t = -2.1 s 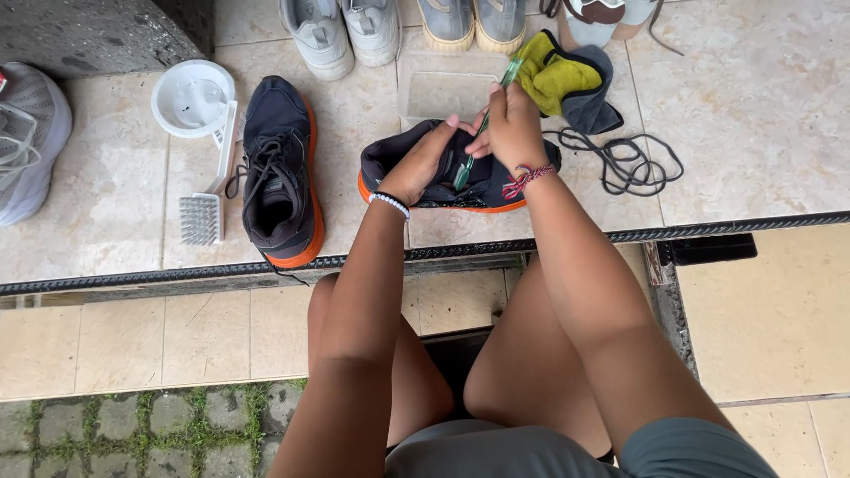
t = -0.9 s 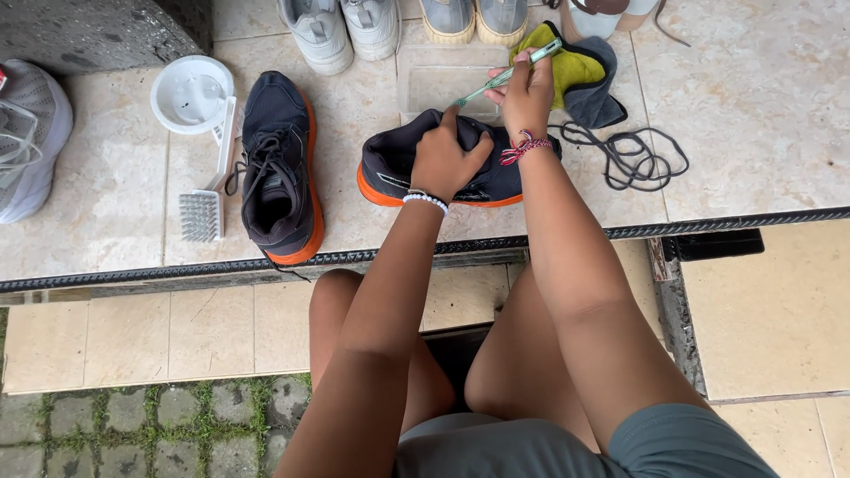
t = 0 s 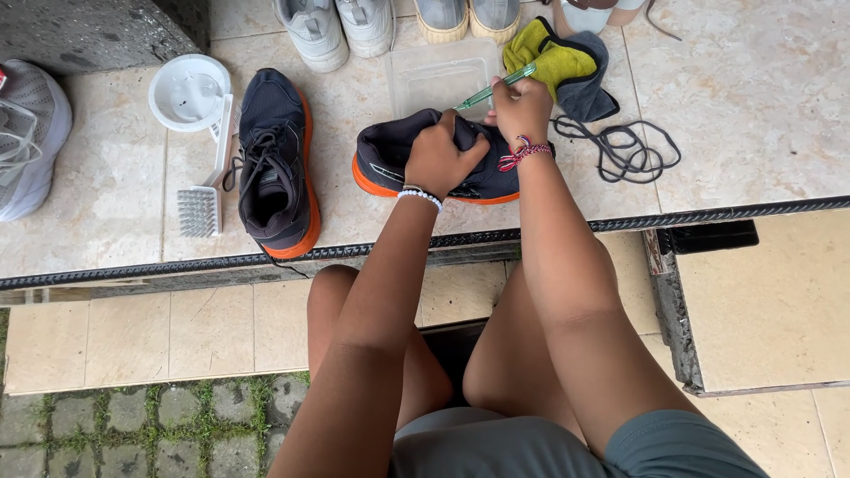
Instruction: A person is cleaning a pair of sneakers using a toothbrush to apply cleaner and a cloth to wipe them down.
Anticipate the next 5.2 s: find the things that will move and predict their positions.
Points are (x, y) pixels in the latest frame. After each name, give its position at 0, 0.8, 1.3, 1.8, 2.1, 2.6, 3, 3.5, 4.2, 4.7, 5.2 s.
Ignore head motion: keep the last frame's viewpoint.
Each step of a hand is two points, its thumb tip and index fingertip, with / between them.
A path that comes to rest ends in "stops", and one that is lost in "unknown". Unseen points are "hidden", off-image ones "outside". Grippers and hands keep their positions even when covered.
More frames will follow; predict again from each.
green toothbrush: (494, 89) (535, 69) (523, 110) (534, 79) (515, 102) (520, 98) (527, 72) (521, 59) (494, 104) (482, 130) (470, 121)
unlaced navy sneaker with orange sole: (452, 161) (451, 155) (450, 155) (446, 154) (447, 155) (447, 156) (449, 155) (452, 169) (458, 155) (461, 155) (476, 150)
left hand: (481, 138)/(453, 118) (464, 138)/(458, 111) (464, 141)/(460, 117) (463, 143)/(458, 119) (468, 139)/(459, 116) (463, 144)/(441, 93) (449, 178)/(411, 138) (451, 163)/(420, 149) (454, 141)/(433, 115) (442, 142)/(425, 136) (451, 137)/(438, 119)
right hand: (496, 82)/(494, 94) (551, 53)/(540, 52) (531, 82)/(529, 77) (535, 64)/(536, 60) (515, 81)/(515, 79) (534, 67)/(533, 63) (554, 59)/(552, 53) (556, 44)/(554, 36) (511, 67)/(517, 59) (489, 94)/(498, 66) (486, 86)/(499, 68)

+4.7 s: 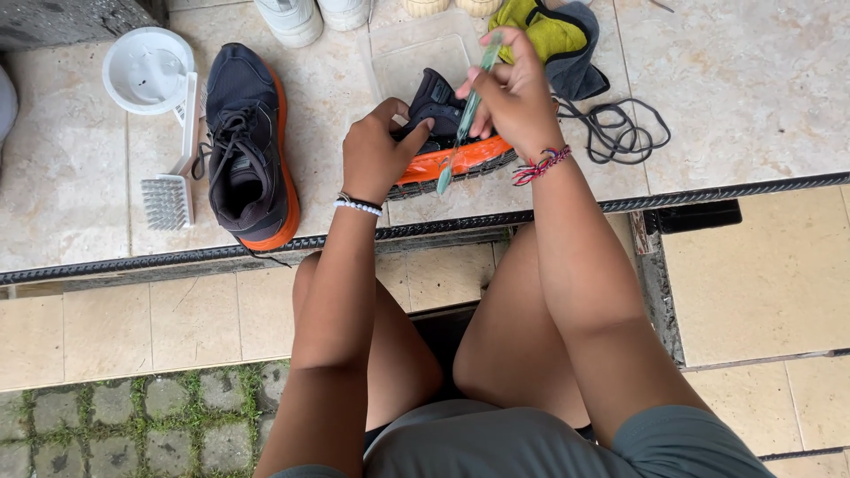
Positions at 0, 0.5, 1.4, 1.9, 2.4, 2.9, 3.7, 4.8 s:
green toothbrush: (469, 113) (456, 104) (444, 118) (446, 105) (439, 121) (436, 119) (450, 98) (435, 111)
unlaced navy sneaker with orange sole: (446, 141) (462, 136) (464, 137) (461, 135) stops
left hand: (425, 127)/(407, 120) (435, 121)/(420, 101) (405, 92)/(422, 108) (409, 102)/(416, 109) (429, 115)/(409, 128) (428, 108)/(412, 125) (370, 85)/(405, 118) (356, 105)/(383, 88)
right hand: (475, 73)/(486, 41) (472, 64)/(487, 43) (467, 67)/(481, 47) (469, 60)/(484, 43) (445, 74)/(461, 46) (452, 75)/(454, 49) (467, 67)/(478, 48) (454, 71)/(462, 54)

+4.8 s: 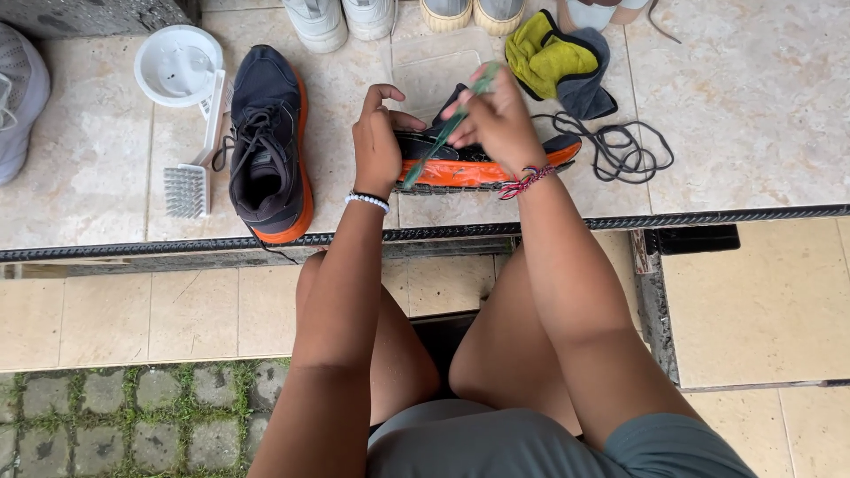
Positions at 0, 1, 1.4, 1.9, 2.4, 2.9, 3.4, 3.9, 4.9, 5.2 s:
green toothbrush: (452, 125) (484, 109) (501, 95) (489, 116) (499, 104) (507, 104) (521, 107) (519, 99) (501, 121) (501, 116)
unlaced navy sneaker with orange sole: (470, 149) (472, 149) (471, 147) (469, 149) (462, 146) (457, 150) (458, 153) (445, 155) stops
left hand: (378, 115)/(404, 100) (424, 121)/(416, 135) (421, 118)/(400, 101) (443, 123)/(421, 138) (443, 130)/(420, 133) (440, 130)/(417, 137) (447, 140)/(412, 139) (464, 122)/(426, 120) (463, 129)/(430, 135) (463, 133)/(429, 138)
right hand: (472, 89)/(481, 74) (499, 73)/(502, 31) (503, 76)/(526, 27) (492, 91)/(510, 45) (501, 85)/(513, 52) (502, 88)/(507, 59) (525, 81)/(535, 48) (522, 74)/(529, 50) (507, 88)/(510, 72) (507, 88)/(517, 73)

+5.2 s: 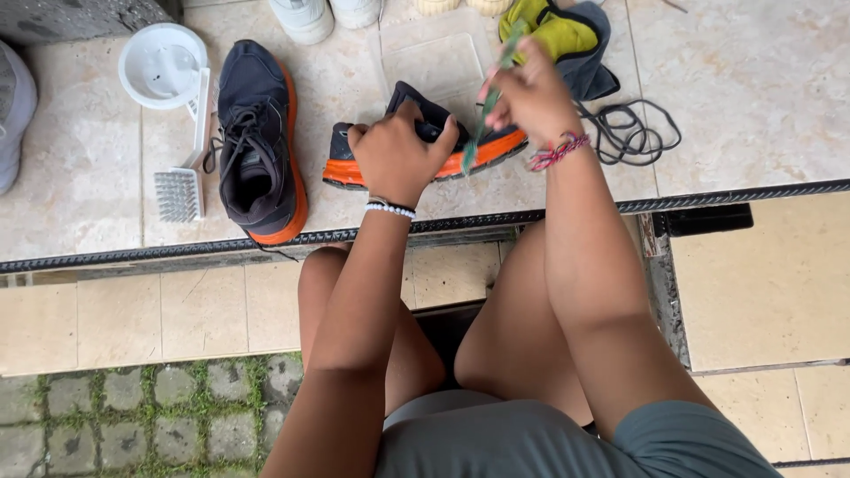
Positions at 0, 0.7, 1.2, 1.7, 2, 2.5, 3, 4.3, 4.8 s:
green toothbrush: (493, 97) (503, 56) (482, 70) (480, 71) (479, 72) (481, 65) (484, 61) (506, 55) (550, 33)
left hand: (452, 118)/(417, 125) (446, 117)/(419, 130) (437, 114)/(421, 101) (438, 111)/(423, 128) (438, 111)/(421, 133) (439, 108)/(418, 133) (439, 110)/(415, 92) (435, 104)/(414, 88) (437, 111)/(414, 96)
right hand: (498, 66)/(508, 49) (516, 44)/(499, 49) (501, 59)/(483, 72) (505, 59)/(483, 63) (502, 61)/(480, 65) (499, 59)/(481, 63) (500, 52)/(488, 55) (524, 32)/(512, 15) (599, 8)/outside

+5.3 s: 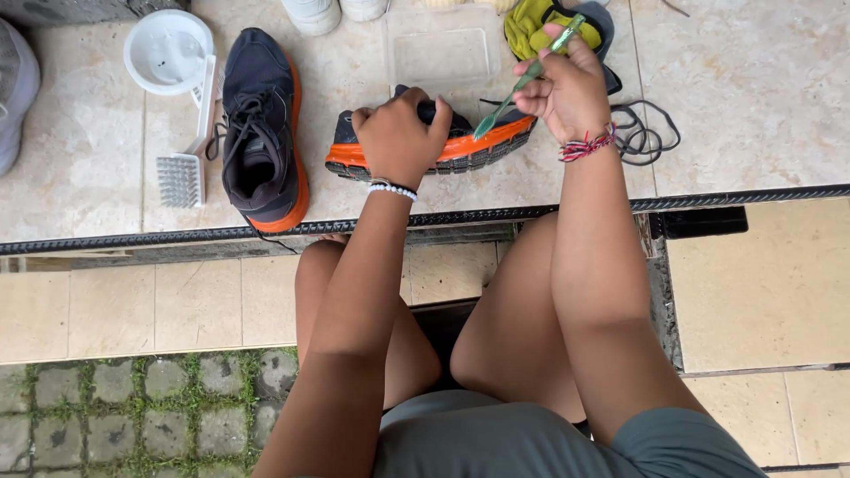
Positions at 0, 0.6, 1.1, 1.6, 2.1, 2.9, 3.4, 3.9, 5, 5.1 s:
green toothbrush: (529, 77) (523, 75) (544, 72) (532, 81) (545, 62) (503, 90) (495, 100) (490, 102) (515, 94) (535, 82)
right hand: (543, 56)/(545, 29) (537, 54)/(536, 30) (550, 50)/(548, 31) (541, 57)/(547, 48) (546, 35)/(558, 23) (501, 64)/(498, 55) (491, 77)/(487, 77) (496, 66)/(490, 64) (517, 65)/(515, 67) (529, 59)/(529, 61)

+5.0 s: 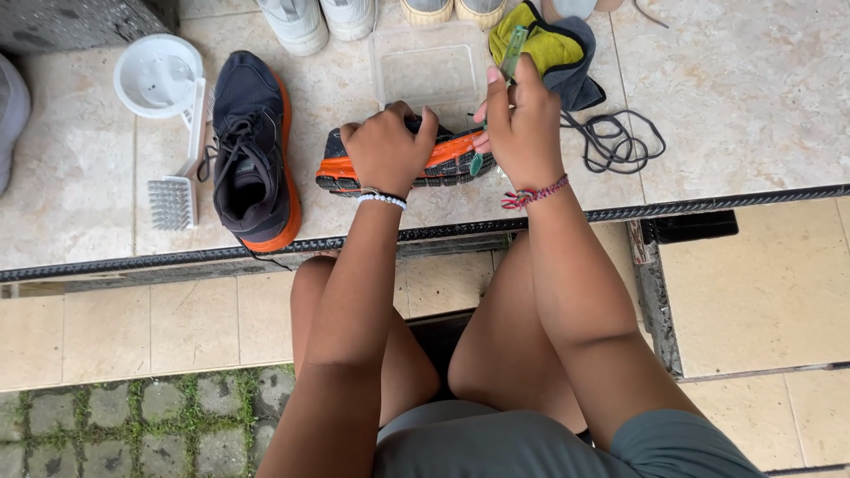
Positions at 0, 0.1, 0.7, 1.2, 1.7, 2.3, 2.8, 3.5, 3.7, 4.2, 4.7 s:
green toothbrush: (498, 101) (515, 89) (510, 96) (451, 118) (418, 164) (425, 152) (437, 149) (436, 169) (465, 145) (452, 139) (435, 139)
left hand: (426, 111)/(406, 125) (425, 112)/(405, 126) (426, 112)/(405, 127) (424, 118)/(404, 126) (404, 127)/(405, 133) (407, 127)/(407, 126) (416, 117)/(407, 131) stops
right hand: (498, 74)/(497, 76) (508, 68)/(509, 70) (502, 79)/(502, 83) (444, 117)/(443, 95) (384, 169)/(403, 153) (405, 150)/(412, 143) (399, 171)/(415, 157) (426, 177)/(441, 153) (448, 159)/(457, 141) (432, 136)/(439, 132) (415, 135)/(416, 128)

